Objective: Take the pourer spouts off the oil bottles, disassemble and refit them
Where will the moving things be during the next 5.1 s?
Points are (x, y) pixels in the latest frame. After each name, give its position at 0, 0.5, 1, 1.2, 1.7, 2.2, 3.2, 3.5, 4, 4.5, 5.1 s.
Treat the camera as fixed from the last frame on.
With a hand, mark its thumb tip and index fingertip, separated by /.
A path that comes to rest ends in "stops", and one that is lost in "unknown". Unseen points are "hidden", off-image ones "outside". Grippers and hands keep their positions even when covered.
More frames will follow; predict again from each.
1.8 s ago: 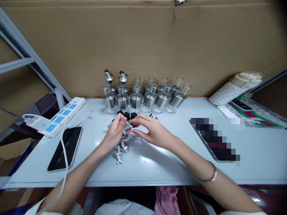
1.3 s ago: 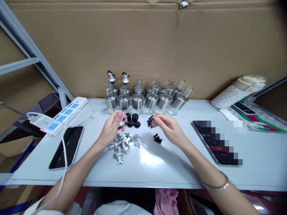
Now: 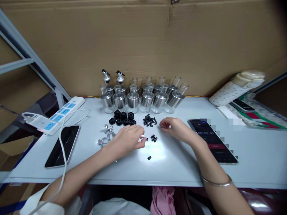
glass oil bottle with steel sleeve: (122, 90) (122, 90) (122, 90) (122, 90) (122, 90) (122, 90) (122, 90) (121, 90) (119, 68) (134, 117) (133, 167)
silver pourer spout: (120, 78) (120, 78) (120, 78) (120, 78) (120, 78) (120, 78) (120, 78) (120, 77) (127, 40) (161, 78) (151, 108)
small black spout cap: (118, 72) (118, 72) (118, 72) (118, 72) (118, 72) (118, 72) (118, 72) (119, 73) (127, 29) (176, 55) (154, 94)
left hand: (143, 137)/(141, 138) (145, 140)/(147, 142) (150, 155)/(151, 154) (149, 157)/(151, 160) (152, 147)/(154, 143) (120, 127)/(120, 127) (116, 130)/(117, 132) (114, 130)/(117, 131) (107, 121)/(112, 117) (143, 139)/(129, 106) (119, 189)/(147, 171)
right hand: (162, 128)/(159, 129) (157, 131)/(154, 132) (153, 127)/(149, 128) (154, 128)/(150, 131) (158, 129)/(152, 132) (157, 125)/(154, 126) (131, 85)/(130, 80) (117, 82)/(119, 74) (122, 44)/(127, 26) (167, 73)/(169, 55) (133, 109)/(147, 106)

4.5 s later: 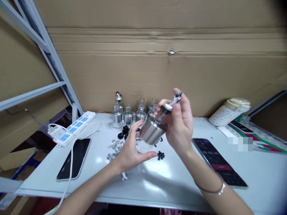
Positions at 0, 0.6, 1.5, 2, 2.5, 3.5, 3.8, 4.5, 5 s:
glass oil bottle with steel sleeve: (151, 131) (150, 175) (149, 148) (143, 116) (133, 106) (130, 110) (130, 110) (132, 108) (132, 108)
silver pourer spout: (170, 106) (163, 125) (167, 121) (161, 105) (138, 105) (131, 107) (130, 109) (154, 137) (150, 144)
black round stopper: (165, 111) hidden hidden hidden hidden hidden hidden hidden (147, 148)
small black spout cap: (178, 95) (166, 116) (179, 118) (168, 102) hidden hidden hidden hidden (152, 136)
left hand: (155, 151)/(142, 123) (139, 195)/(161, 181) (160, 169)/(155, 153) (128, 110)/(130, 104) (129, 103)/(129, 105) (125, 131)/(126, 129) (125, 132)/(126, 130) (141, 138)/(139, 132) (146, 144)/(150, 145)
right hand: (173, 104)/(174, 93) (152, 125)/(160, 124) (149, 124)/(171, 118) (149, 103)/(160, 101) (133, 103)/(137, 104) (129, 108)/(130, 106) (127, 110)/(129, 107) (152, 133)/(155, 136) (151, 142)/(149, 135)

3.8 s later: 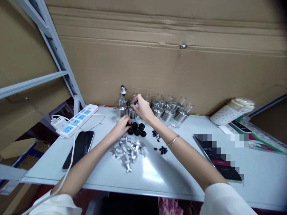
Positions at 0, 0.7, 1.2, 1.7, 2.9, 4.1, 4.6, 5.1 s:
silver pourer spout: (135, 104) (160, 133) (155, 139) (157, 150) (147, 135) (149, 138) (153, 139) (153, 137)
black round stopper: hidden hidden (153, 143) (154, 153) (146, 140) (149, 142) (153, 141) (159, 139)
small black spout cap: hidden hidden (158, 132) (159, 140) (158, 147) hidden hidden hidden
left hand: (129, 126)/(130, 125) (147, 133)/(145, 127) (152, 139)/(155, 140) (164, 156)/(154, 156) (151, 140)/(148, 139) (154, 144)/(148, 138) (155, 146)/(150, 131) (151, 134)/(142, 143)
right hand: (132, 104)/(134, 102) (158, 129)/(161, 131) (157, 137)/(155, 130) (165, 149)/(157, 146) (159, 149)/(155, 150) (157, 143)/(157, 145) (159, 142)/(157, 140) (157, 140)/(160, 140)

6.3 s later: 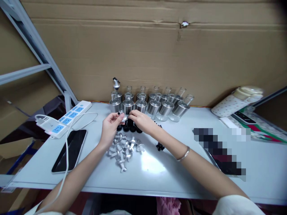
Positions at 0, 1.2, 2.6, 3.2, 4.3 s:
silver pourer spout: (122, 117) (141, 139) (137, 133) hidden hidden
left hand: (125, 115)/(122, 117) (142, 130)/(144, 134) (139, 126)/(135, 128) (140, 146)/(138, 139) (133, 128)/(135, 126)
right hand: (132, 117)/(129, 121) (149, 134)/(144, 134) (163, 138)/(160, 138) (152, 133)/(150, 133) (132, 100)/(131, 95)

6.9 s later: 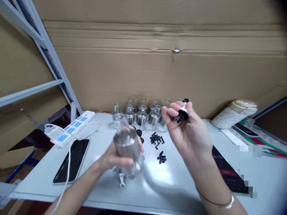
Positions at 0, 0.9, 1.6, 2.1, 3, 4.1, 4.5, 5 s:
glass oil bottle with steel sleeve: (128, 149) (120, 109) stops
silver pourer spout: (184, 110) (190, 106) (183, 106) (145, 143) (142, 149) (139, 143) (141, 141) (137, 141)
black round stopper: (181, 116) (186, 109) (179, 109) (143, 147) hidden (144, 145) (146, 142) (143, 143)
small black spout cap: (186, 100) (200, 97) (197, 97) (149, 134) hidden hidden hidden hidden
left hand: (132, 161)/(133, 136) (123, 119)/(113, 110) (122, 116)/(111, 109) (149, 151)/(144, 141) (147, 156)/(141, 152) (146, 150)/(137, 143) (139, 137)/(134, 147) (135, 130)/(125, 141)
right hand: (188, 96)/(183, 109) (199, 93)/(192, 104) (194, 98)/(187, 103) (146, 137)/(143, 138) (159, 128)/(157, 135) (144, 141)/(144, 150) (145, 137)/(148, 147) (144, 147)/(144, 149)

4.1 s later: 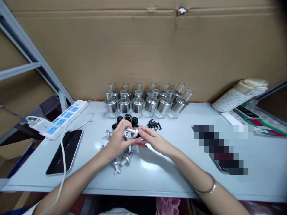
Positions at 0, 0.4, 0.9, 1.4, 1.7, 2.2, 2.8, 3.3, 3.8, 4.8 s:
silver pourer spout: (133, 132) (135, 130) (130, 130) (107, 113) (106, 112) (125, 130) (129, 134) (129, 136) (117, 130) hidden
black round stopper: (138, 134) (139, 131) (136, 132) (120, 113) (121, 115) hidden hidden hidden hidden hidden
left hand: (140, 139)/(131, 131) (132, 126)/(127, 136) (127, 119)/(117, 131) (101, 109)/(103, 122) (99, 109)/(102, 120) (124, 126)/(119, 134) (131, 131)/(126, 134) (130, 135)/(133, 136) (125, 132)/(122, 132) (118, 118)/(105, 104)
right hand: (137, 130)/(138, 139) (138, 126)/(143, 135) (137, 137)/(138, 139) (123, 115)/(121, 112) (122, 115)/(121, 114) (129, 132)/(127, 127) (133, 138)/(130, 135) (132, 135)/(134, 138) (148, 128)/(149, 132) (167, 109)/(177, 102)

